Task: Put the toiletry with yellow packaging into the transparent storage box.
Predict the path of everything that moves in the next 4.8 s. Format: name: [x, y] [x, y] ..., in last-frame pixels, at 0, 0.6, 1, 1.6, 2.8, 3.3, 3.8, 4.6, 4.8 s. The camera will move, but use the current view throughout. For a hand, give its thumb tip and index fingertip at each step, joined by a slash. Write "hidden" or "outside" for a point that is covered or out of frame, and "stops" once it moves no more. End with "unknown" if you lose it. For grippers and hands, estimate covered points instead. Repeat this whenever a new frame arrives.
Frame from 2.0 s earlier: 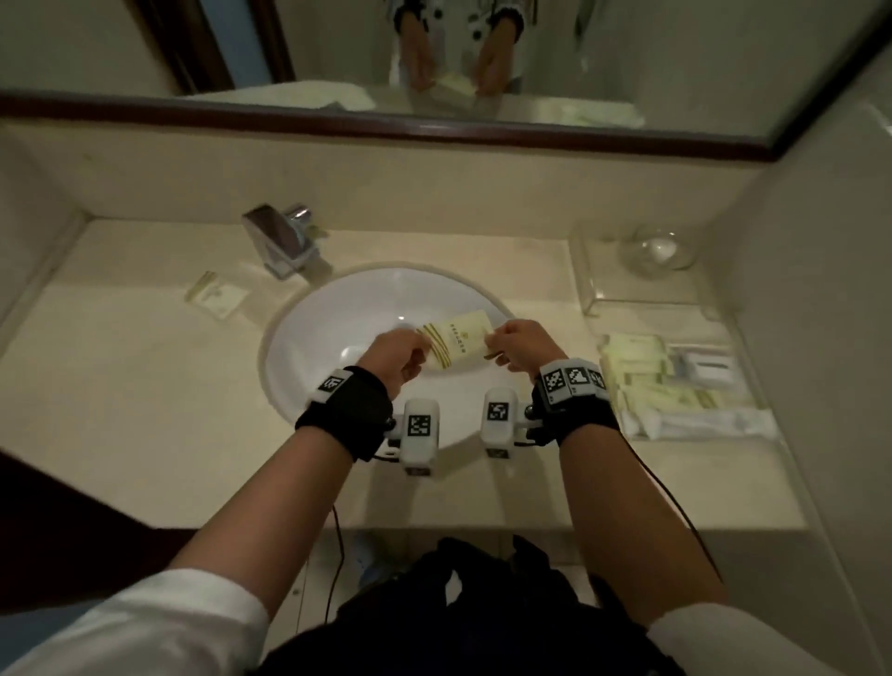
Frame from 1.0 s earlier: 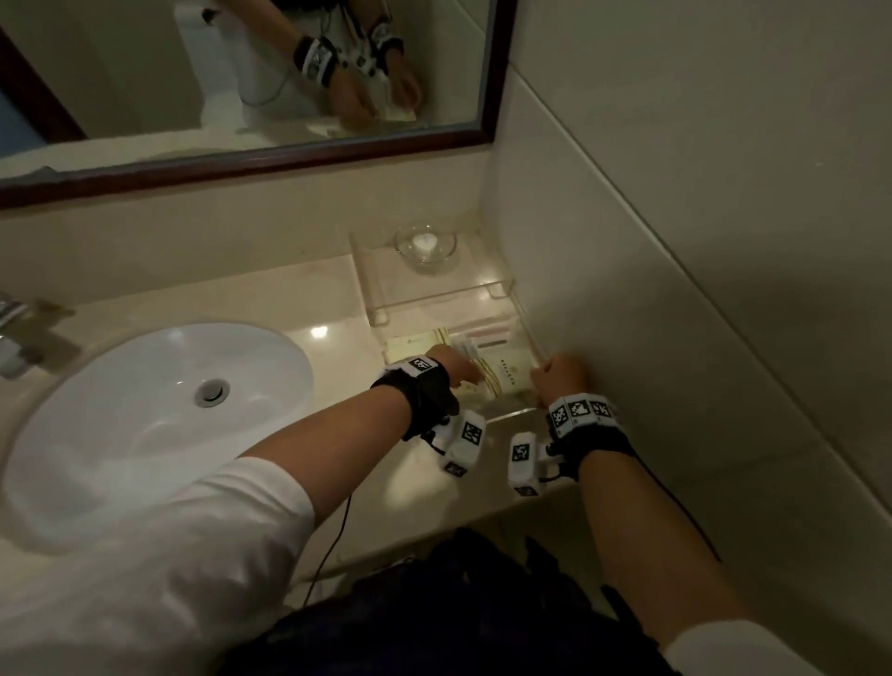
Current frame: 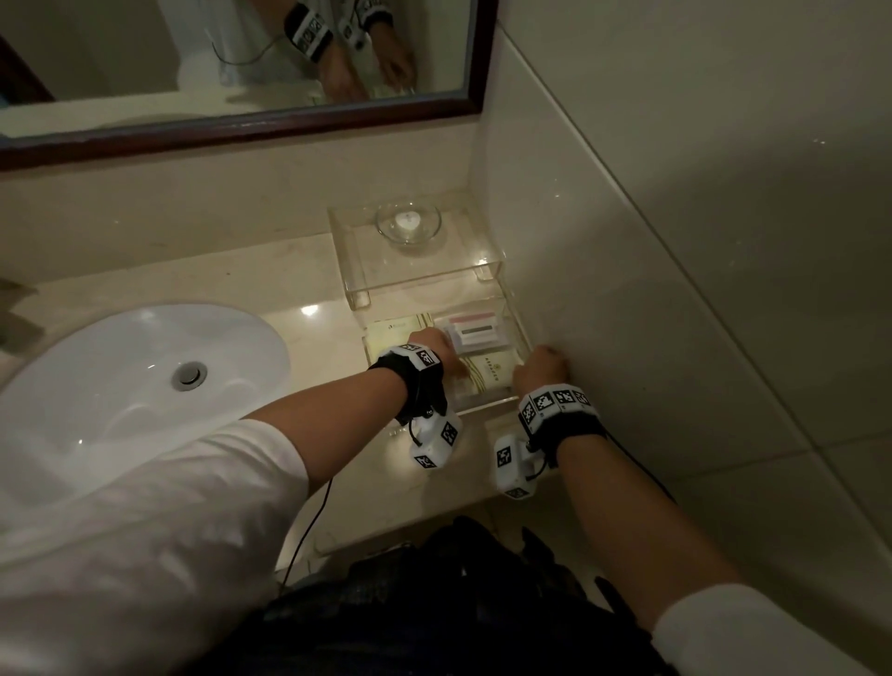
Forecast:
left hand: [470, 370]/[450, 365] [423, 337]/[419, 347] [254, 348]/[254, 361] outside outside outside outside outside outside
right hand: [526, 368]/[540, 365] [465, 318]/[476, 330] [296, 325]/[302, 330] [22, 393]/[24, 401] outside outside outside outside outside

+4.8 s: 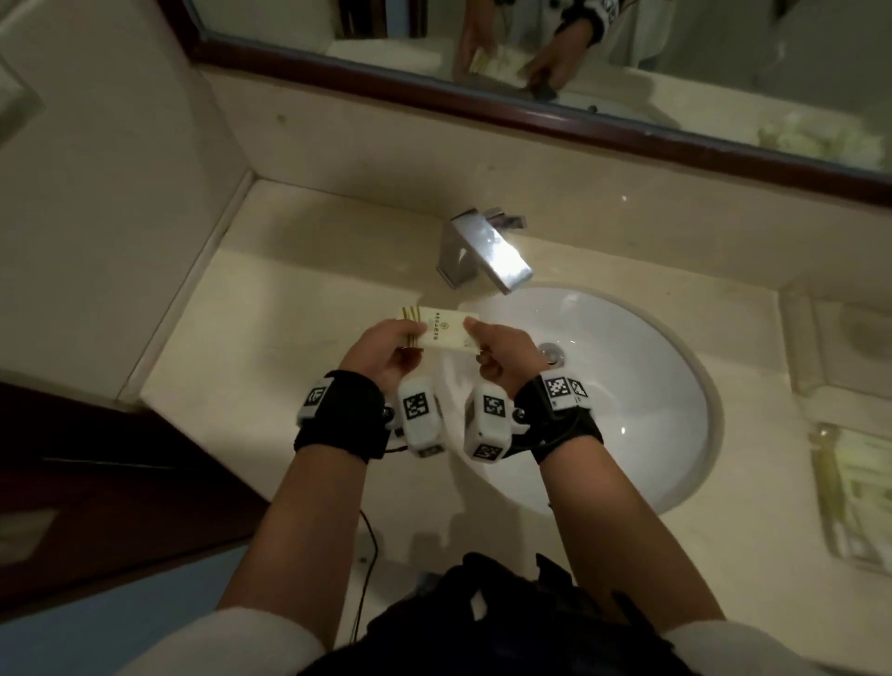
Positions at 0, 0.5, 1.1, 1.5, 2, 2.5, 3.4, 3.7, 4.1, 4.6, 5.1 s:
yellow striped toiletry packet: [443, 328] [595, 376] [844, 453] outside outside outside outside [890, 524] [883, 520] [891, 520] [883, 517]
left hand: [426, 331]/[421, 326] [591, 385]/[588, 381] [842, 463]/[844, 455] outside outside outside [891, 508]/outside [866, 498]/[860, 488] [859, 500]/[840, 468] [859, 486]/[871, 495] [851, 472]/[870, 483]
right hand: [469, 323]/[478, 336] [635, 373]/[636, 391] outside outside outside outside outside outside outside outside outside

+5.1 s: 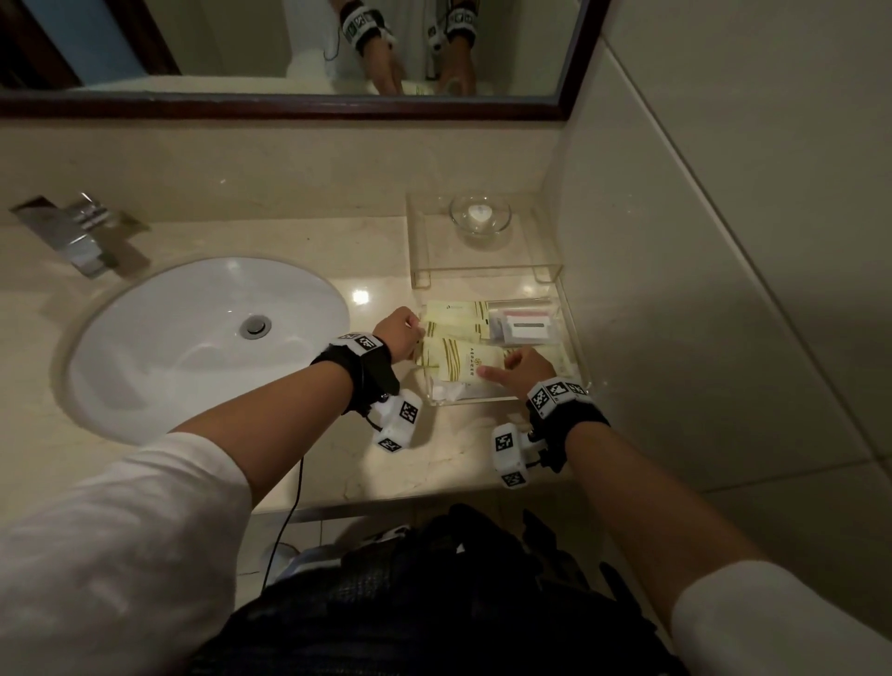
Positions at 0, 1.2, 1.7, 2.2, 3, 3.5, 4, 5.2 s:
small yellow toiletry sachet: [454, 329] [454, 335] [470, 356] [484, 362] stops
left hand: [419, 330]/[419, 330] [412, 330]/[414, 324] [433, 349]/[434, 340] [485, 379]/[478, 351] [485, 339]/[468, 298] [484, 347]/[469, 306] [480, 377]/[493, 349] [454, 393]/[482, 362]
right hand: [476, 369]/[503, 366] [461, 381]/[481, 357] [505, 379]/[516, 352] [531, 380]/[528, 356] [522, 357]/[524, 317] [515, 356]/[523, 322] [533, 383]/[531, 358] [529, 381]/[520, 368]

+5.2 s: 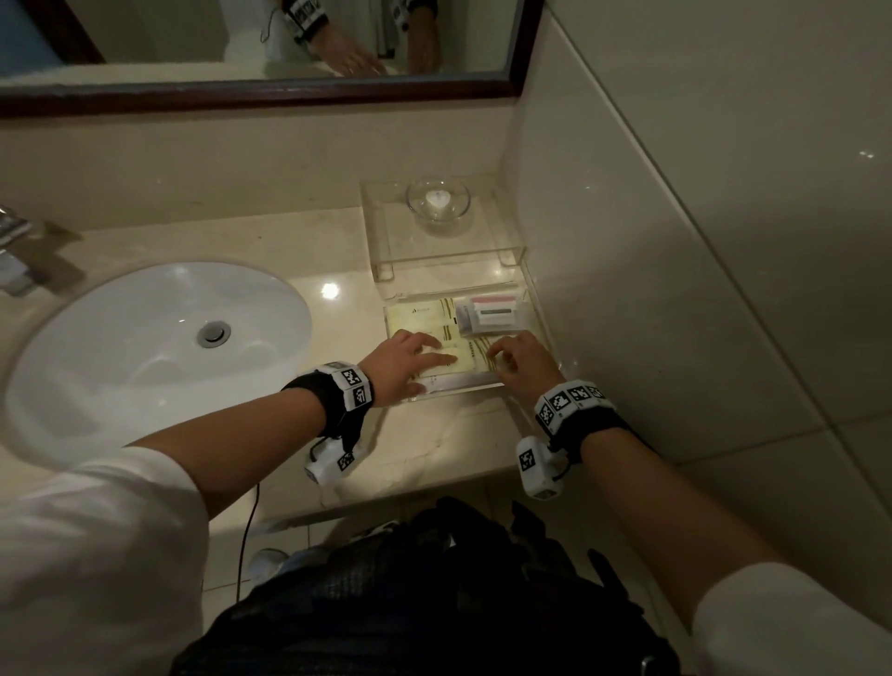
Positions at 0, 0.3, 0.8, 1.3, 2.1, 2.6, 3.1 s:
left hand: [425, 387]/[452, 353] [419, 385]/[454, 350] [427, 385]/[454, 353] [427, 343]/[430, 317] [433, 350]/[443, 323] [440, 344]/[444, 319] [414, 338]/[392, 315]
right hand: [500, 368]/[490, 356] [501, 366]/[490, 356] [506, 368]/[500, 353] [506, 344]/[501, 318] [476, 352]/[470, 316] [479, 342]/[474, 309] [515, 333]/[514, 335]

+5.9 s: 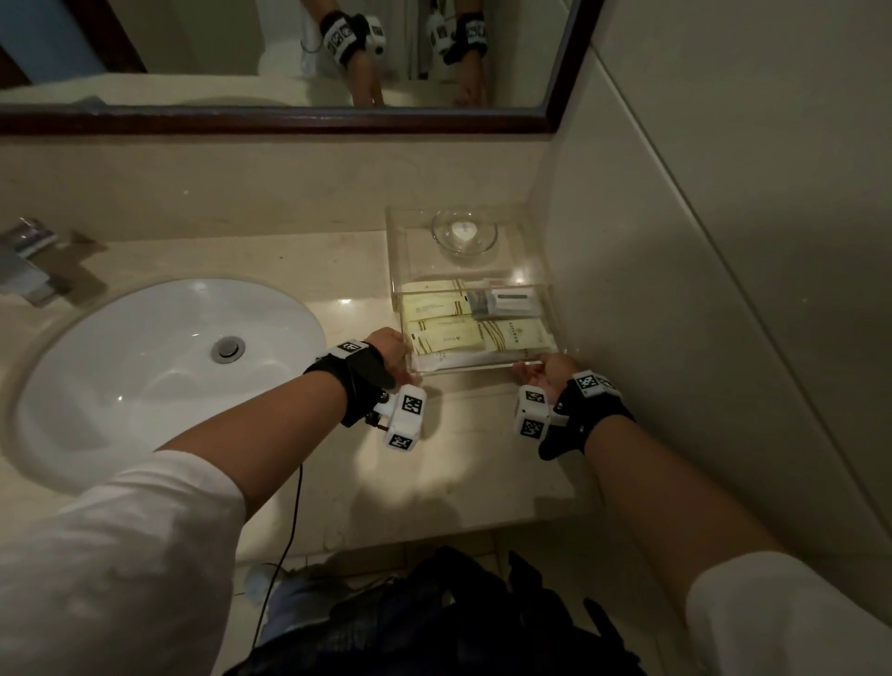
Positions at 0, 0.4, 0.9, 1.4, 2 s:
transparent storage box tray: [477, 325] [474, 313] [473, 304] [467, 282] [466, 268]
left hand: [429, 353]/[410, 354] [438, 348]/[426, 344] [416, 347]/[418, 334] [401, 319]/[401, 317] [409, 308]/[410, 306]
right hand: [535, 363]/[523, 359] [536, 349]/[523, 345] [529, 341]/[518, 335] [520, 317]/[509, 315] [515, 302]/[511, 301]

